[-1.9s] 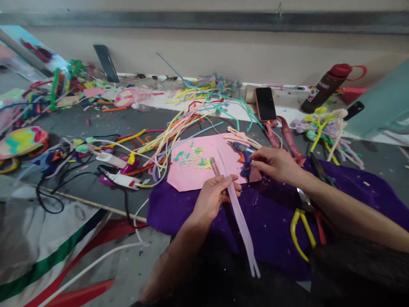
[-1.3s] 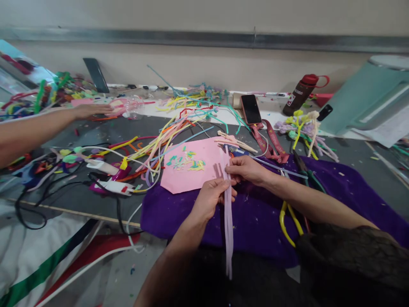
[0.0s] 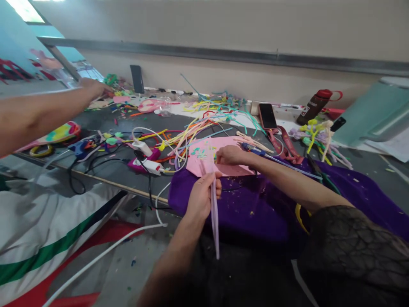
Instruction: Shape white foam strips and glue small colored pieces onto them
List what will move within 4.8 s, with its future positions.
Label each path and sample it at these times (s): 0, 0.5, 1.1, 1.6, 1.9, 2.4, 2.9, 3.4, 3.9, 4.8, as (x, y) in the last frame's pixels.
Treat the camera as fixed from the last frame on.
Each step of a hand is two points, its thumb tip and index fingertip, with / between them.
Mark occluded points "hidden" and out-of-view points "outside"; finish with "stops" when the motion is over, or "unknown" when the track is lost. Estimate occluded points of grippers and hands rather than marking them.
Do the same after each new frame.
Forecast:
pale lilac pipe cleaner strip: (215, 209) (217, 188) (221, 186) (221, 199) (221, 197) (218, 197) (227, 182) (227, 182) (228, 187) (231, 179)
bunch of pale lilac pipe cleaners: (213, 207) (215, 186) (220, 187) (218, 198) (219, 197) (216, 197) (217, 185) (205, 139) (191, 165) (204, 154)
left hand: (217, 174)/(221, 176) (220, 177)/(226, 182) (227, 177)/(232, 183) (229, 176)/(234, 182) (229, 175)/(233, 183) (228, 175)/(232, 182) (221, 165)/(225, 171) (201, 136)/(200, 139) (238, 148)/(238, 152) (207, 155)/(202, 150)
right hand: (221, 161)/(219, 162) (222, 156)/(219, 159) (225, 162)/(228, 169) (229, 164)/(226, 164) (227, 166)/(229, 169) (225, 168)/(228, 173) (231, 159)/(233, 166) (232, 159)/(234, 166) (233, 159)/(237, 167) (235, 154)/(236, 163)

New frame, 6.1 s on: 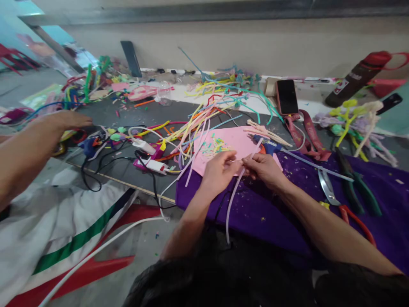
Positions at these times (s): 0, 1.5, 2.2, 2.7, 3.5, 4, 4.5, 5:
pale lilac pipe cleaner strip: (235, 188) (227, 186) (226, 192) (234, 186) (231, 188) (224, 197) stops
scissors with yellow and red handles: (334, 203) (334, 203) (334, 203) (334, 203) (374, 225) (314, 171) (270, 166) (269, 169)
left hand: (238, 163)/(237, 155) (192, 161)/(189, 156) (249, 171)/(249, 166) (246, 168)/(244, 168) (245, 167)/(244, 167) (242, 166)/(244, 163) (238, 161)/(240, 159) (243, 166)/(244, 166)
right hand: (243, 160)/(245, 168) (241, 163)/(243, 170) (252, 149)/(251, 154) (347, 201)/(343, 203) (391, 258)/(391, 220) (324, 192)/(302, 156) (272, 184)/(265, 163) (266, 181)/(261, 165)

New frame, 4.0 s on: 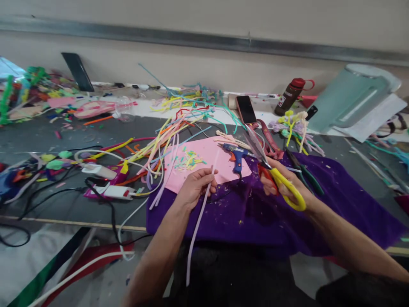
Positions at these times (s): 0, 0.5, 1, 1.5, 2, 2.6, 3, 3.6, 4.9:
pale lilac pipe cleaner strip: (201, 211) (199, 210) (200, 210) (197, 212) (201, 218) stops
scissors with yellow and red handles: (271, 171) (240, 172) (239, 174) (238, 177) (233, 175) (234, 174) (234, 174) (236, 174) (234, 179)
left hand: (215, 176)/(217, 173) (210, 173)/(212, 170) (215, 177)/(217, 176) (215, 178)/(217, 176) (219, 181)/(219, 188) stops
right hand: (278, 187)/(261, 159) (243, 188)/(235, 169) (237, 186)/(232, 172) (236, 187)/(231, 174) (232, 181)/(226, 177) (228, 180)/(227, 179) (235, 183)/(230, 182) (235, 183)/(233, 180) (233, 189)/(231, 183)

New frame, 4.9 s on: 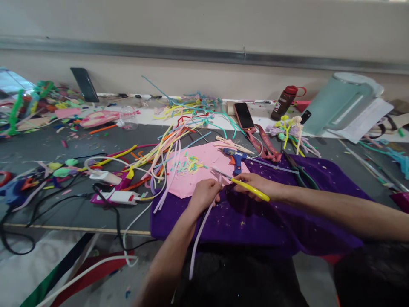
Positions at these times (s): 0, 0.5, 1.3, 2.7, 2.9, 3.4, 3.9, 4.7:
pale lilac pipe cleaner strip: (203, 222) (205, 225) (205, 215) (207, 213) (209, 214) (207, 214) (210, 208) (210, 209)
scissors with yellow and red handles: (235, 181) (240, 186) (237, 182) (238, 184) (240, 182) (237, 191) (238, 184) (238, 191)
right hand: (235, 190)/(232, 185) (238, 196)/(238, 191) (237, 190)/(236, 187) (237, 193)/(237, 188) (240, 191)/(239, 187) (235, 202)/(234, 195) (237, 192)/(236, 188) (235, 200)/(235, 196)

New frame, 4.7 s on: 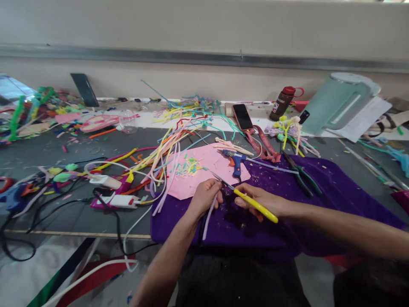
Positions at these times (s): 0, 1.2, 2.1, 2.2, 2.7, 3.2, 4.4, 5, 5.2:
pale lilac pipe cleaner strip: (210, 211) (211, 206) (214, 198) (214, 199) (219, 191) (222, 185) stops
scissors with yellow and red handles: (238, 193) (237, 193) (243, 192) (240, 192) (238, 186) (245, 184) (239, 187) (241, 194) (238, 195)
right hand: (234, 203)/(235, 198) (235, 202)/(235, 198) (241, 204)/(239, 197) (238, 204)/(236, 197) (235, 192)/(238, 192) (243, 192)/(245, 191) (237, 195)/(239, 194) (240, 206)/(238, 199) (238, 208)/(235, 200)

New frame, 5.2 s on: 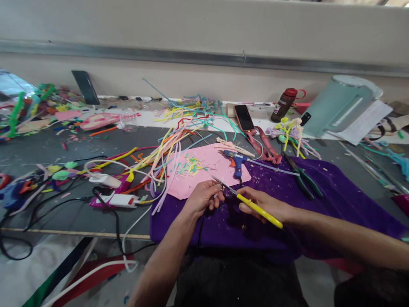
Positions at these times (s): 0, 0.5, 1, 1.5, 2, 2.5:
scissors with yellow and red handles: (240, 196) (239, 190) (243, 186) (238, 196) (236, 192) (245, 191)
right hand: (239, 210)/(236, 201) (237, 198)/(237, 195) (241, 194)/(243, 194) (237, 209)/(236, 202) (236, 201)/(235, 198) (243, 199)/(243, 196)

